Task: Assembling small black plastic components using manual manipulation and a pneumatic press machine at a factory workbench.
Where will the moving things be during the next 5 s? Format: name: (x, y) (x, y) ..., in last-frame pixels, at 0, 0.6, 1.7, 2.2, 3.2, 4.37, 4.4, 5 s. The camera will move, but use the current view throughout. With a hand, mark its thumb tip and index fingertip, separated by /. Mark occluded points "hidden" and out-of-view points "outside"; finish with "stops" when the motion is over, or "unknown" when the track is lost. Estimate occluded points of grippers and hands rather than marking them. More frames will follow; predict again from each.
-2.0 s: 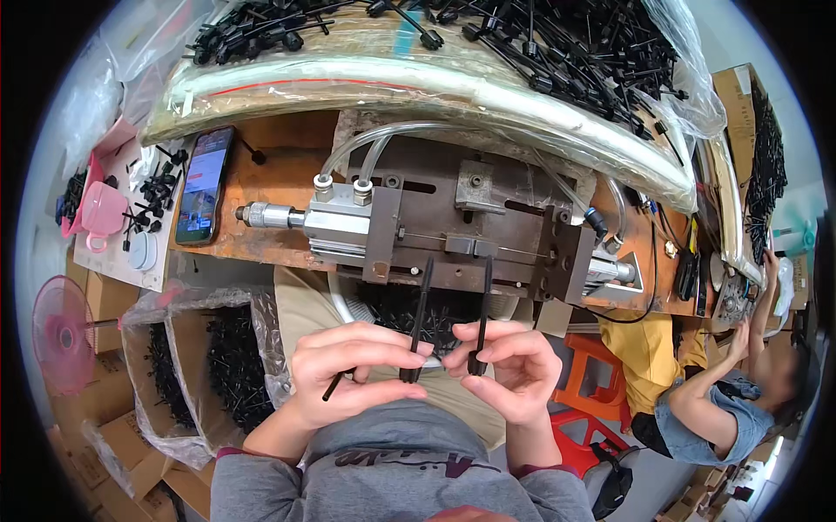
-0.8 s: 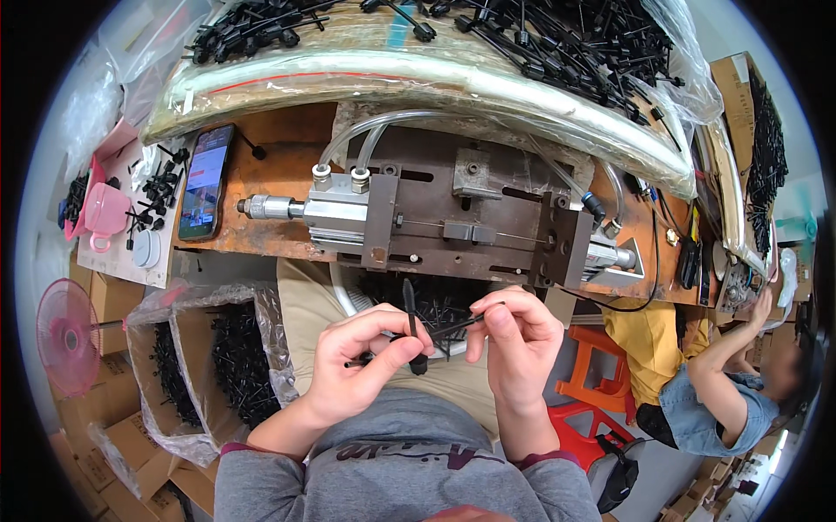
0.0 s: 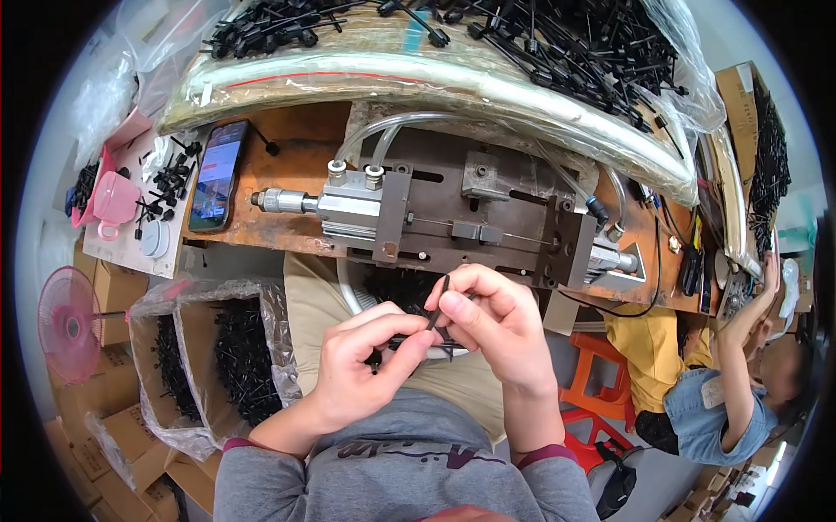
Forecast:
black plastic stem with cap: (436, 311) (411, 391) (142, 29) hidden (219, 289) (222, 292) (221, 296) (226, 300)
black plastic stem with cap: (375, 358) hidden hidden hidden (208, 320) (217, 322) (215, 324) (221, 331)
clear plastic zip bag: (157, 39) (157, 39) (157, 39) outside (176, 22) (167, 22) stops
left hand: (429, 340)/(432, 332) (449, 386)/(452, 382) (154, 28)/(146, 22) unknown
right hand: (445, 306)/(432, 297) (629, 230)/(625, 222) (496, 282)/(489, 272) (502, 290)/(499, 286) unknown

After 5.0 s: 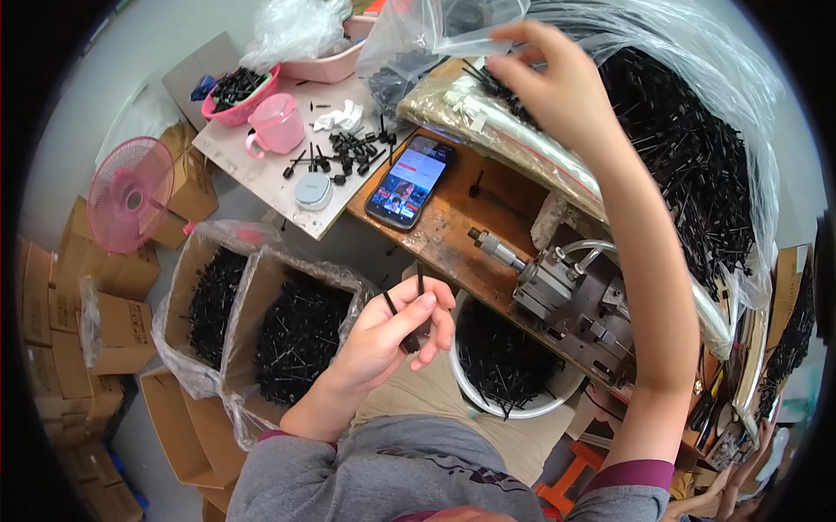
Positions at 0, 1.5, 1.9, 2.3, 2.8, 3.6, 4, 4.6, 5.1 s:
black plastic stem with cap: (400, 322) (621, 393) (612, 390) (641, 370) hidden hidden hidden hidden hidden
black plastic stem with cap: hidden hidden hidden hidden (667, 227) (598, 326) (593, 326) (594, 325) hidden
black plastic stem with cap: hidden hidden hidden hidden (729, 292) (695, 279) (681, 331) (609, 355) (586, 373)
left hand: (428, 291)/(444, 302) (615, 417)/(651, 366) (609, 433)/(641, 369) (627, 424)/(672, 341) (673, 248)/(668, 220) (561, 376)/(580, 364) (558, 372)/(574, 360) (556, 370)/(577, 356) (582, 386)/(587, 386)
right hand: (495, 58)/(496, 37) (619, 403)/(629, 387) (606, 392)/(610, 383) (654, 375)/(661, 364) (727, 311)/(733, 293) (685, 281)/(700, 270) (647, 355)/(672, 344) (592, 390)/(604, 377) (583, 413)/(604, 386)

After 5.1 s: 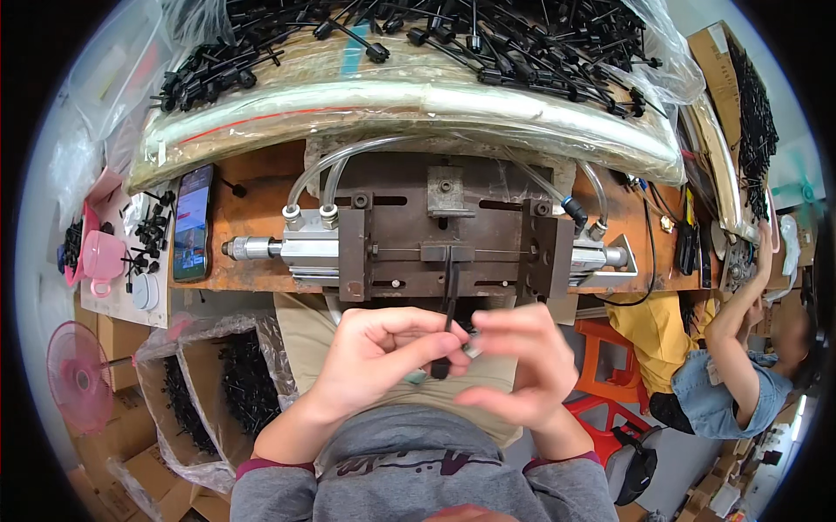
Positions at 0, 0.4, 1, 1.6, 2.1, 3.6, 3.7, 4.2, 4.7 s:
black plastic stem with cap: (448, 320) (455, 352) (400, 366) (351, 346) hidden hidden hidden hidden hidden
black plastic stem with cap: (475, 27) hidden hidden hidden (481, 33) (448, 242) (449, 241) hidden hidden
black plastic stem with cap: (645, 103) (645, 103) hidden hidden (644, 99) (585, 191) (575, 208) (495, 277) (444, 242)
black plastic stem with cap: (362, 42) (362, 42) (362, 42) (362, 42) (362, 42) (362, 42) (362, 42) (362, 42) (378, 54)
left hand: (446, 342)/(462, 333) (446, 386)/(448, 342) (403, 420)/(387, 397) (370, 382)/(357, 355) (491, 97)/(492, 61) (439, 319)/(445, 300) (439, 319)/(445, 300) (440, 281)/(446, 242) (377, 55)/(368, 44)
right hand: (465, 379)/(481, 328) (481, 308)/(464, 302) (496, 88)/(434, 67) (356, 332)/(347, 314) (667, 122)/(674, 117) (562, 232)/(575, 155) (547, 270)/(572, 209) (494, 326)/(501, 305) (455, 319)/(454, 302)

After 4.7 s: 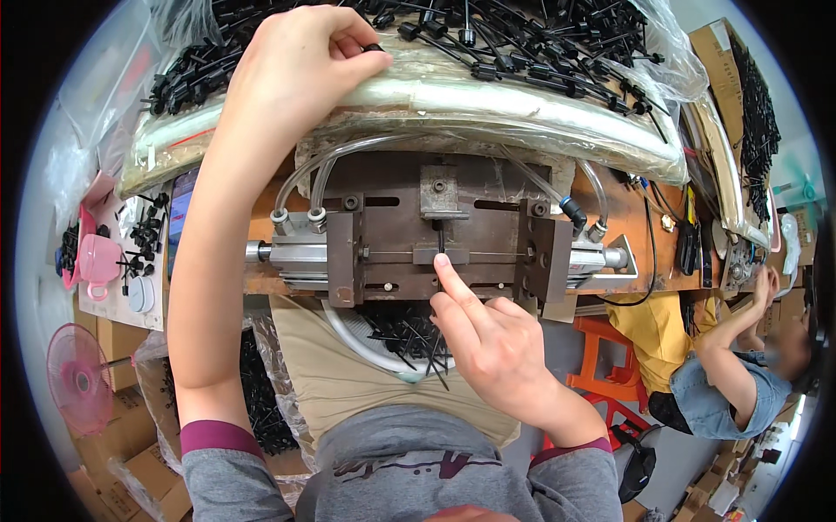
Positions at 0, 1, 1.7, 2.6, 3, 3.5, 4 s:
black plastic stem with cap: (371, 50) (442, 243) (439, 239) hidden hidden hidden hidden
black plastic stem with cap: hidden (537, 70) (501, 241) (442, 243) (444, 242) hidden hidden
black plastic stem with cap: hidden hidden hidden (392, 278) (401, 280) (444, 242) (445, 237)
left hand: (371, 51)/(361, 40) (440, 329)/(443, 307) (464, 335)/(452, 268) (411, 350)/(403, 307) (409, 345)/(406, 314) (438, 326)/(442, 305) (438, 318)/(442, 300)
right hand: (451, 322)/(450, 305) (550, 82)/(548, 56) (515, 294)/(509, 266) (453, 330)/(449, 298) (456, 321)/(454, 290) (503, 20)/(534, 4) (503, 18)/(508, 3)

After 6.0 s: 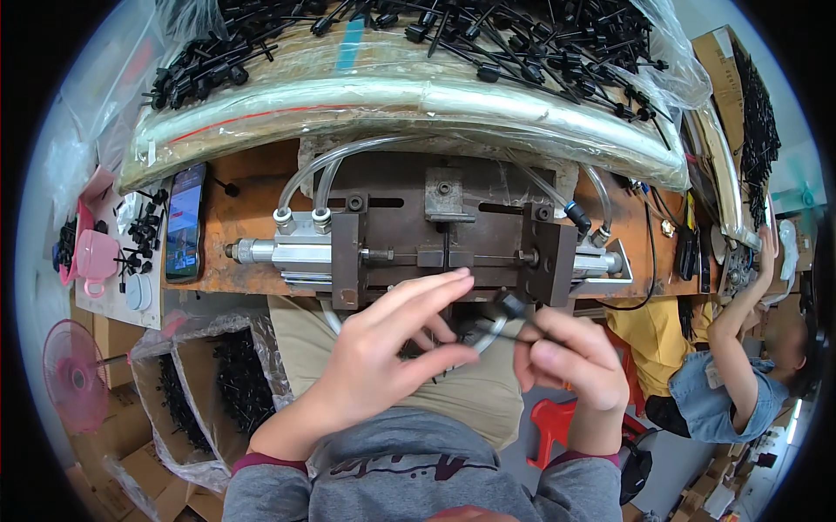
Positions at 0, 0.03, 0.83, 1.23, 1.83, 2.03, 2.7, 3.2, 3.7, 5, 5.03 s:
black plastic stem with cap: (503, 334) (481, 349) (447, 251) (447, 250) hidden hidden hidden hidden hidden hidden hidden
black plastic stem with cap: (525, 317) (514, 332) (572, 284) (551, 288) (437, 249) (446, 244) (446, 245) hidden hidden hidden hidden
black plastic stem with cap: hidden hidden hidden hidden hidden hidden (657, 124) (505, 300) (507, 295) (464, 331) (461, 326)
left hand: (463, 346)/(466, 296) (477, 357)/(477, 296) (439, 327)/(442, 310) (449, 332)/(453, 306) (431, 335)/(438, 311) (438, 328)/(444, 308) (440, 331)/(446, 311) (459, 368)/(458, 280) (442, 396)/(455, 367) (433, 395)/(443, 373) (431, 391)/(441, 369)
right hand: (536, 347)/(517, 358) (525, 357)/(510, 368) (582, 317)/(560, 277) (542, 321)/(549, 287) (608, 92)/(606, 80) (578, 86)/(575, 76) (661, 129)/(667, 126) (563, 292)/(555, 273) (511, 309)/(509, 283) (490, 292)/(480, 264) (495, 281)/(489, 240)

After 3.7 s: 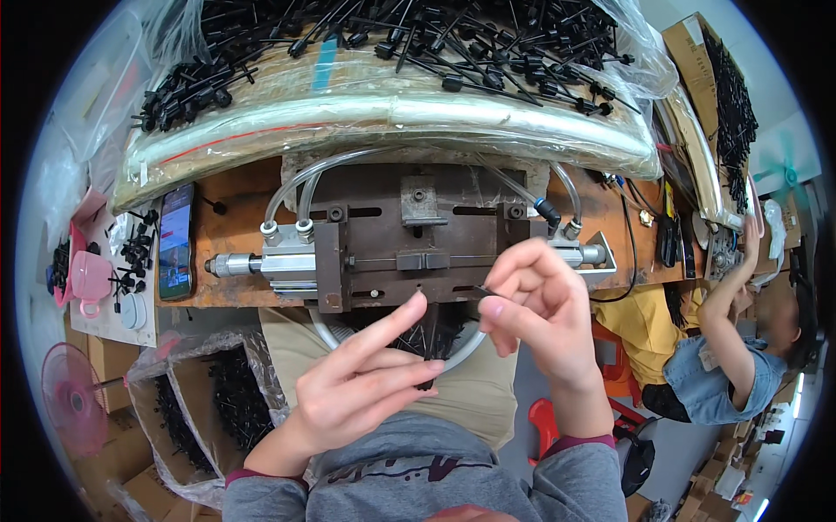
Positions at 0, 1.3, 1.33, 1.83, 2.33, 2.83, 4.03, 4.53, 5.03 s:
black plastic stem with cap: (481, 290) (444, 328) (441, 324) (426, 248) (424, 245) (426, 266) hidden hidden hidden
bunch of black plastic stems: hidden hidden hidden hidden hidden (445, 45) outside outside (491, 276)
left hand: (428, 391)/(436, 361) (420, 392)/(427, 369) (418, 389)/(425, 365) (424, 327)/(424, 306) (421, 324)/(424, 304) (427, 350)/(428, 329) (434, 396)/(443, 365) (395, 343)/(403, 315) (393, 352)/(398, 285)
right hand: (485, 302)/(482, 278) (465, 288)/(454, 262) (469, 277)/(461, 239) (482, 68)/(490, 31) (486, 70)/(487, 44) (465, 69)/(441, 27) outside outside (500, 270)/(498, 249)

